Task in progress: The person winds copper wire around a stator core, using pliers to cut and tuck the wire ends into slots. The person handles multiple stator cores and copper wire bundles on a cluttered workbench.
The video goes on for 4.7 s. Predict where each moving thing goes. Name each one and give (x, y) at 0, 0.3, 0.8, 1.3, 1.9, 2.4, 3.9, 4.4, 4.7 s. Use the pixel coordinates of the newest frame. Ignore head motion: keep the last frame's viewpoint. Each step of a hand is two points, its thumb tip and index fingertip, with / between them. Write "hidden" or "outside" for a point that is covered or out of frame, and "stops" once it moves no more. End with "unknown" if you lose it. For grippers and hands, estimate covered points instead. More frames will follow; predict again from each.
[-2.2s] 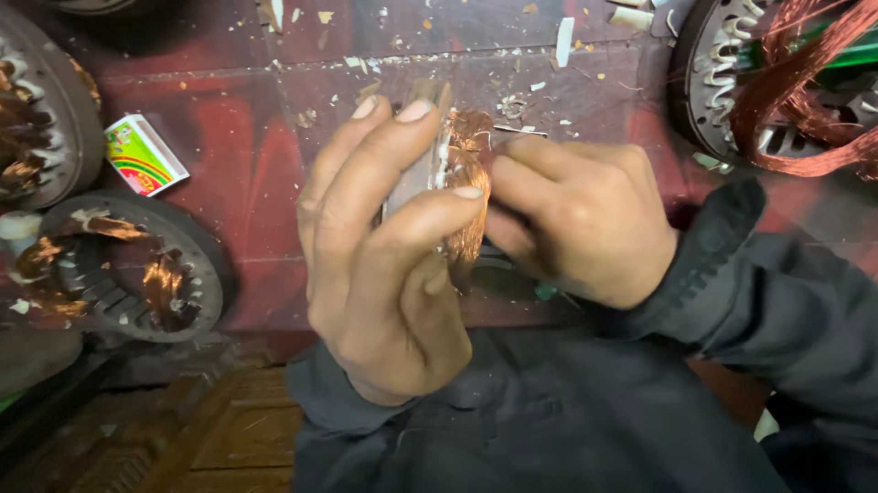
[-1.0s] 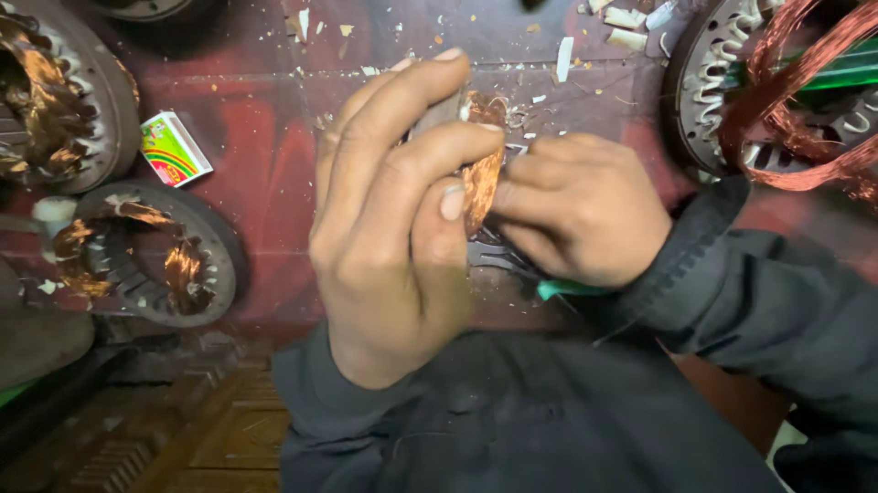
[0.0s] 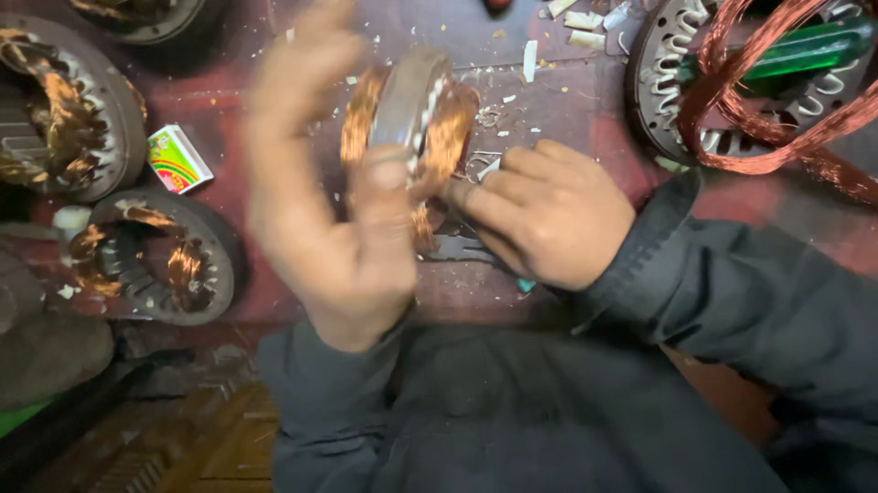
thin stator core with copper windings: (409, 134) (421, 146) (383, 149) (411, 141) (396, 155) (393, 153) (399, 70) (372, 57) (391, 66)
left hand: (404, 180)/(346, 111) (430, 250)/(316, 156) (376, 210)/(351, 185) (414, 196)/(383, 179) (391, 205)/(304, 140) (501, 230)/(355, 50) (458, 126)/outside (401, 87)/outside (409, 103)/outside
right hand: (479, 226)/(444, 185) (503, 209)/(481, 177) (500, 170)/(499, 143) (493, 202)/(481, 173) (501, 213)/(456, 168) (598, 117)/(582, 95) (478, 213)/(483, 183) (474, 218)/(449, 171) (472, 199)/(457, 155)

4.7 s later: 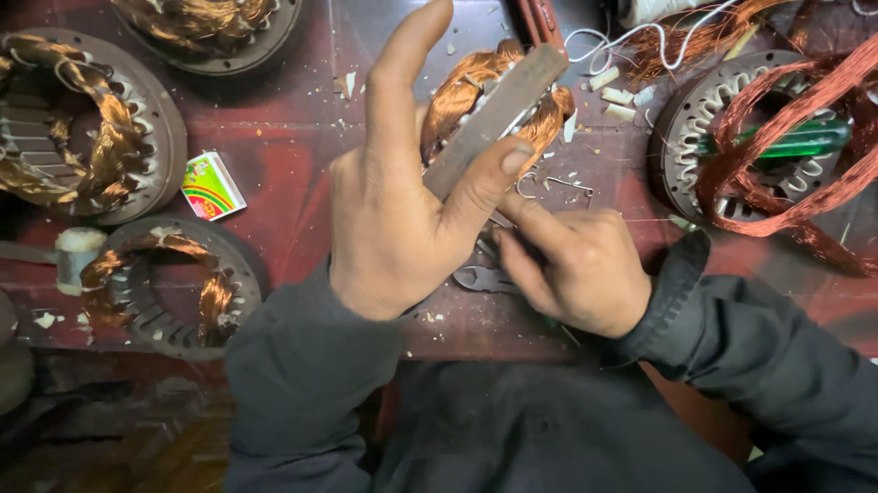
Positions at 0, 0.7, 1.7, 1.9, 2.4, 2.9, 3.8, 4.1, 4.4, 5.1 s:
thin stator core with copper windings: (494, 123) (487, 117) (501, 110) (496, 113) (505, 137) stops
left hand: (506, 156)/(420, 32) (493, 138)/(412, 21) (505, 138)/(423, 5) (507, 149)/(422, 7) (521, 160)/(417, 23) (505, 175)/(414, 28) (513, 179)/(424, 32) (513, 171)/(424, 35) (511, 169)/(431, 40) (510, 158)/(437, 34)
right hand: (504, 240)/(496, 200) (521, 248)/(498, 197) (597, 206)/(589, 174) (589, 203)/(595, 186) (582, 213)/(581, 181) (581, 211)/(589, 185) (606, 217)/(610, 189) (659, 224)/(639, 191) (668, 200)/(661, 167) (671, 281)/(685, 234)

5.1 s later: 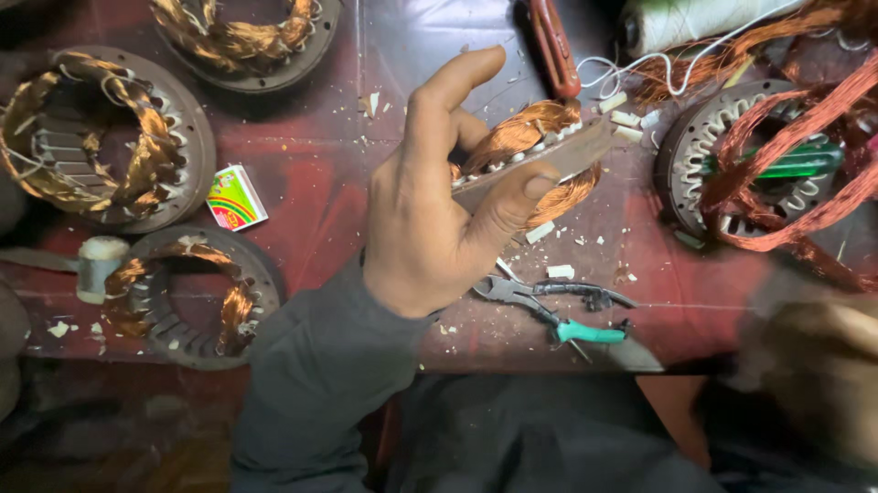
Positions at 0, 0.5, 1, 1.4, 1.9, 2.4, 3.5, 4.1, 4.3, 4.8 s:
thin stator core with copper windings: (530, 162) (530, 161) (532, 171) (549, 148) (556, 133) (558, 144) (548, 151) stops
thin metal pin: hidden hidden hidden (596, 214) (607, 245) (584, 252) hidden hidden hidden hidden
left hand: (536, 182)/(470, 72) (526, 159)/(470, 77) (577, 242)/(512, 71) (567, 213)/(611, 175) (589, 245)/(585, 217) (556, 235)/(574, 224) (566, 192)/(540, 102) stops
right hand: (678, 298)/(690, 254) (552, 241)/(532, 225) (578, 243)/(565, 233) (611, 229)/(609, 211) (632, 266)/(619, 244) (600, 264)/(583, 257) (539, 217)/(544, 199) (529, 216)/(534, 193) stops

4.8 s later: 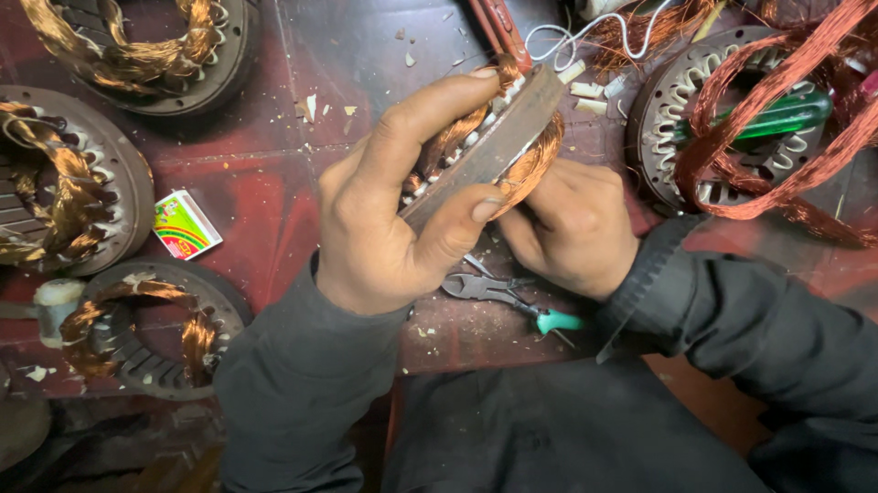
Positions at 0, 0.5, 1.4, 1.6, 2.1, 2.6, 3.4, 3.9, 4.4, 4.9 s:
thin stator core with copper windings: (484, 144) (486, 145) (486, 153) (487, 157) (488, 151) (492, 146) (480, 137) (480, 152) (445, 153) (453, 157)
left hand: (497, 194)/(462, 95) (499, 193)/(464, 95) (520, 182)/(471, 103) (514, 188)/(470, 105) (500, 184)/(461, 101) (506, 187)/(466, 100) (472, 166)/(446, 92) (505, 208)/(437, 86) (494, 192)/(457, 122) (519, 228)/(443, 100)
right hand: (498, 200)/(497, 181) (495, 202)/(497, 182) (506, 219)/(501, 200) (500, 212)/(496, 194) (519, 217)/(519, 199) (515, 220)/(510, 202) (505, 224)/(502, 209) (507, 220)/(513, 205) (545, 301)/(528, 291) (526, 232)/(526, 209)

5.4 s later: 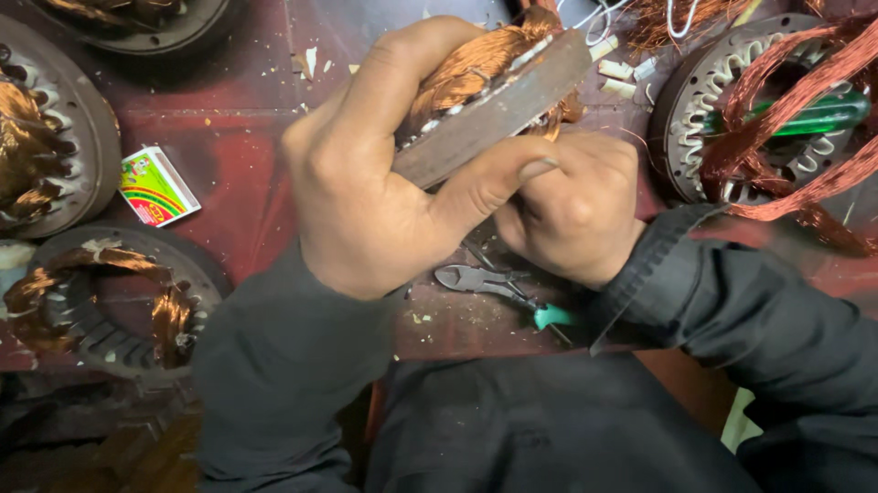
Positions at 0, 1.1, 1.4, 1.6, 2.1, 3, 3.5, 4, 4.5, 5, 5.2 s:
thin stator core with copper windings: (494, 104) (491, 102) (491, 102) (489, 102) (488, 105) (487, 103) (483, 100) (485, 104) (473, 101) (490, 100) (490, 99)
left hand: (521, 169)/(452, 60) (512, 164)/(448, 57) (511, 160)/(447, 58) (513, 165)/(445, 58) (512, 162)/(448, 60) (512, 161)/(447, 60) (507, 135)/(445, 43) (516, 121)/(434, 47) (498, 138)/(423, 46) (518, 148)/(442, 57) (522, 146)/(442, 58)
right hand: (503, 183)/(509, 171) (499, 179)/(510, 175) (500, 181)/(511, 174) (498, 180)/(513, 175) (497, 179)/(518, 179) (499, 183)/(511, 175) (497, 195)/(514, 183) (500, 207)/(501, 185) (504, 163)/(511, 153) (518, 195)/(520, 173) (525, 195)/(525, 175)

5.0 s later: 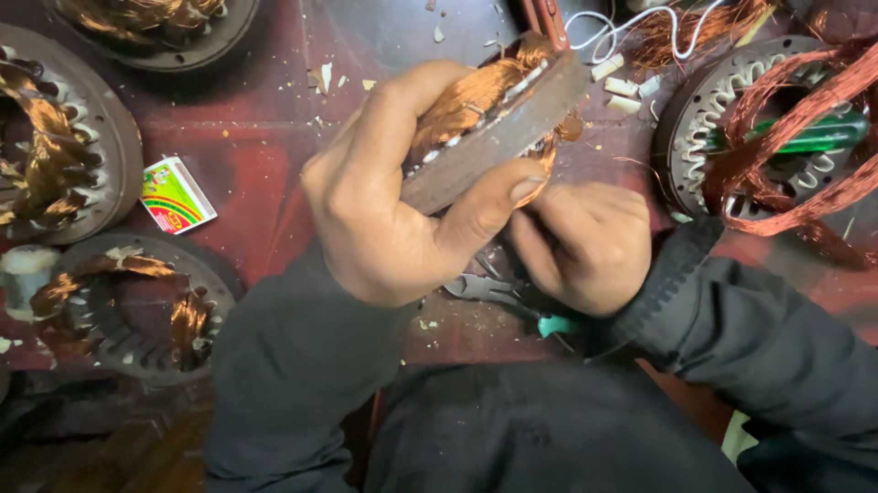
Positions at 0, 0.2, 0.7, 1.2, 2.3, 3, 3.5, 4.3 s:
thin stator core with copper windings: (497, 129) (496, 127) (489, 122) (461, 113) (442, 87) (474, 120) (472, 123) (471, 116)
left hand: (522, 174)/(452, 87) (527, 171)/(452, 89) (521, 161)/(446, 81) (484, 138)/(411, 83) (453, 110)/(413, 46) (514, 175)/(449, 100) (506, 173)/(455, 109) (505, 179)/(442, 79)
right hand: (520, 211)/(522, 191) (528, 212)/(528, 193) (580, 267)/(576, 219) (495, 186)/(547, 63) (474, 138)/(497, 43) (513, 117)/(526, 73) (520, 143)/(534, 59) (569, 283)/(538, 239)

